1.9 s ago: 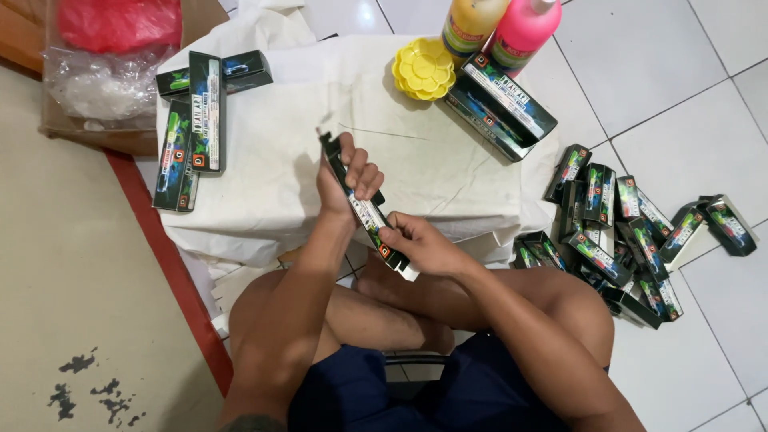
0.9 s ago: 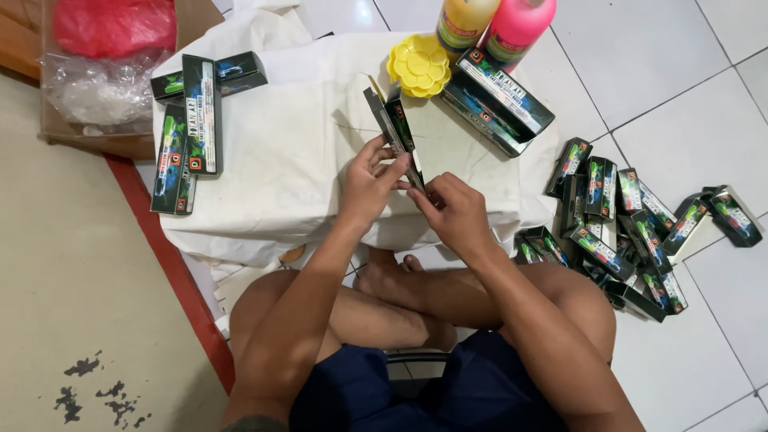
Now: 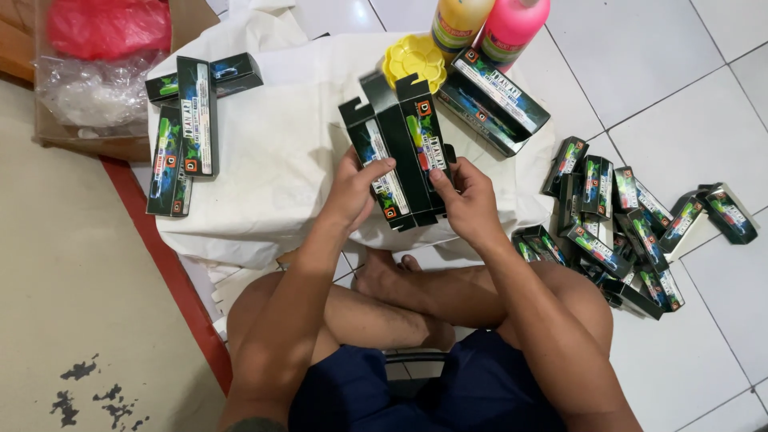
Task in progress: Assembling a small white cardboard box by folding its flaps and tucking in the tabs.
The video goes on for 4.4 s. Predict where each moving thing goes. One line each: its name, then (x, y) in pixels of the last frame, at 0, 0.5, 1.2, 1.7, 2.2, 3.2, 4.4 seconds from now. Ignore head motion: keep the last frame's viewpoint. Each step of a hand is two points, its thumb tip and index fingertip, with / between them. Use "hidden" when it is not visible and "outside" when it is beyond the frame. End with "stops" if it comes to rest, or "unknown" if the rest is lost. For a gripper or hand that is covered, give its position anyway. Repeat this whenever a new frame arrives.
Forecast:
cardboard box blank, black printed outside and white inside: (401, 154) (403, 151) (415, 182) (413, 178) (424, 193) (424, 191) (430, 189)
left hand: (396, 159)/(382, 142) (387, 148)/(373, 139) (403, 170)/(396, 169) (401, 159)/(408, 148) (421, 182)/(419, 169) (427, 181)/(412, 183) (420, 177)/(421, 173)
right hand: (434, 170)/(435, 176) (440, 170)/(447, 163) (420, 167)/(434, 138) (433, 164)/(449, 135) (430, 166)/(448, 163) (455, 155)/(447, 159) (450, 159)/(442, 157)

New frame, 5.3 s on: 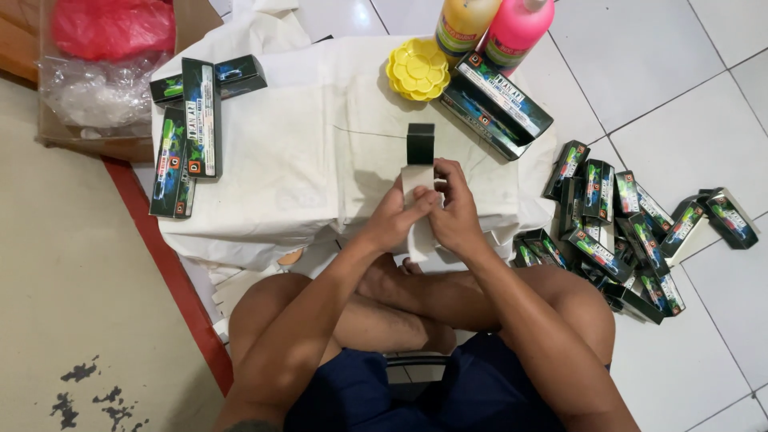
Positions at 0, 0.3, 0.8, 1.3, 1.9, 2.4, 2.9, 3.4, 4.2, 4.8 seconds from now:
cardboard box blank, black printed outside and white inside: (420, 186) (421, 176) (413, 186) (408, 185) (388, 168) (402, 173) (414, 192) (396, 178) (403, 177) (404, 176)
left hand: (434, 203)/(432, 185) (430, 187)/(426, 181) (403, 183)/(402, 149) (419, 175)/(407, 168) (398, 149)/(389, 154) (407, 168)/(389, 147) (420, 180)/(408, 158) (387, 173)/(358, 116) (395, 218)/(396, 193) (397, 218)/(401, 211)
right hand: (416, 186)/(425, 163) (414, 189)/(430, 162) (419, 186)/(424, 177) (425, 183)/(415, 168) (410, 206)/(412, 206) (423, 184)/(423, 165) (439, 171)/(439, 155) (436, 167)/(449, 150) (422, 235)/(421, 226) (427, 216)/(429, 207)

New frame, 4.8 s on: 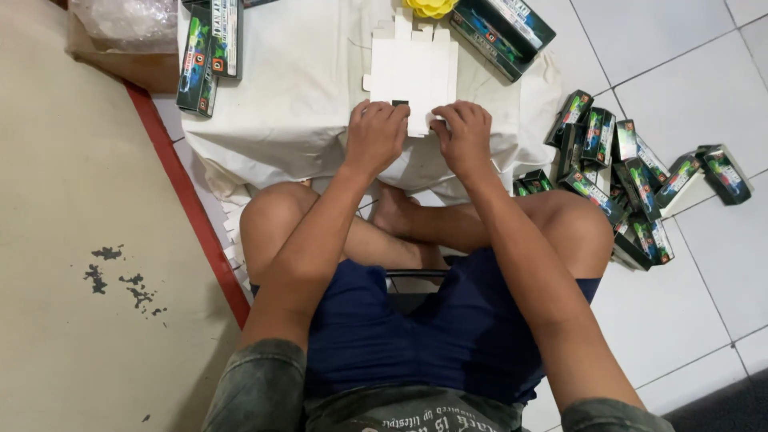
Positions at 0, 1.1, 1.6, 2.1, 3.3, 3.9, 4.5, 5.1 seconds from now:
left hand: (404, 119)/(408, 113) (412, 148)/(436, 125) (415, 138)/(419, 115) (415, 125)/(406, 97) (403, 122)/(403, 105) (405, 122)/(406, 120) (396, 125)/(398, 108) (391, 131)/(393, 128)
right hand: (432, 123)/(434, 112) (441, 122)/(441, 105) (445, 122)/(442, 107) (432, 120)/(436, 105) (430, 126)/(419, 110) (418, 125)/(418, 119) (422, 124)/(415, 118) (405, 128)/(411, 125)

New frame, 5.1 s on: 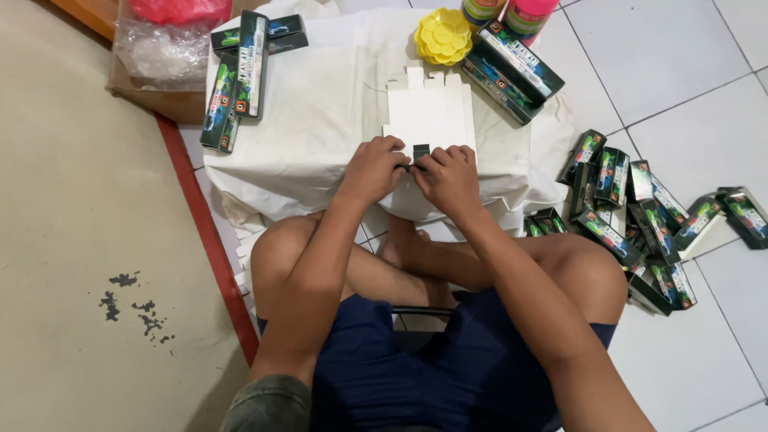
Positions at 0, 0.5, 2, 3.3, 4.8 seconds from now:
left hand: (401, 171)/(403, 168) (406, 167)/(408, 159) (407, 172)/(407, 146) (416, 160)/(404, 146) (415, 151)/(404, 140)
right hand: (415, 169)/(420, 166) (417, 166)/(423, 164) (429, 175)/(441, 156) (428, 163)/(436, 149) (431, 156)/(435, 139)

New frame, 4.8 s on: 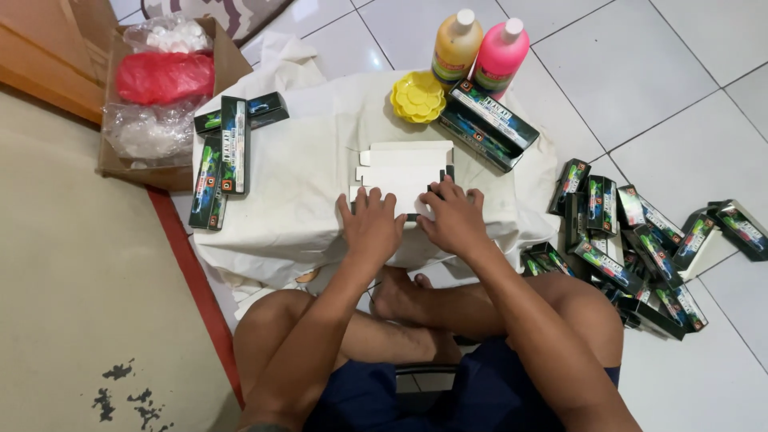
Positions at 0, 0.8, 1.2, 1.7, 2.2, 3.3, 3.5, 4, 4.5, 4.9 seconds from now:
cardboard box blank, black printed outside and white inside: (406, 181) (406, 182) (409, 184) (407, 187) (397, 197) (397, 191) (397, 191) (396, 191) stops
left hand: (403, 216)/(391, 205) (408, 219)/(393, 206) (384, 225)/(384, 200) (377, 236)/(378, 217) (399, 251)/(386, 240) (421, 230)/(406, 228) (420, 227)/(408, 224) (416, 231)/(411, 221) stops
right hand: (419, 218)/(422, 201) (418, 220)/(423, 204) (417, 218)/(431, 200) (424, 221)/(422, 200) (424, 227)/(413, 203) (428, 235)/(418, 207) (424, 238)/(418, 212) (425, 229)/(419, 206) (428, 223)/(425, 201) (427, 223)/(423, 209)

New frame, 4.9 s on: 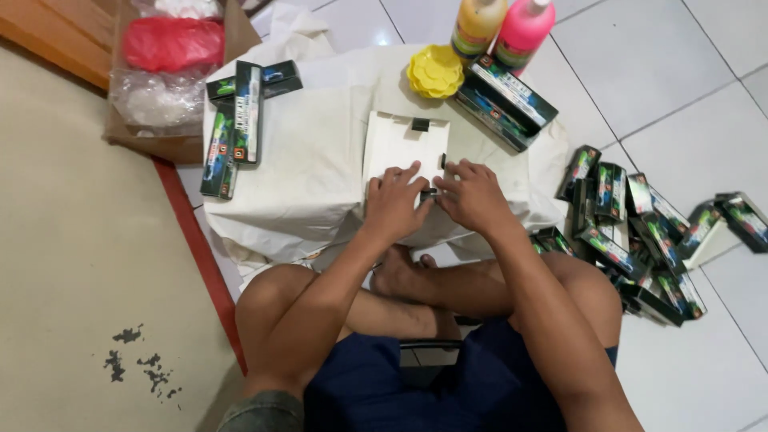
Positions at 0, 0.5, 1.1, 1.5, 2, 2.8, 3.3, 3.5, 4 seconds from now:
left hand: (430, 202)/(424, 191) (429, 197)/(427, 189) (427, 199)/(425, 190) (428, 199)/(427, 188) (408, 223)/(420, 186) (415, 186)/(417, 170) (411, 193)/(414, 166) (411, 194)/(411, 161) (414, 190)/(413, 172)
right hand: (439, 199)/(435, 184) (437, 196)/(434, 184) (436, 201)/(434, 182) (435, 203)/(435, 182) (438, 193)/(437, 178) (425, 191)/(429, 174) (425, 192)/(424, 171) stops

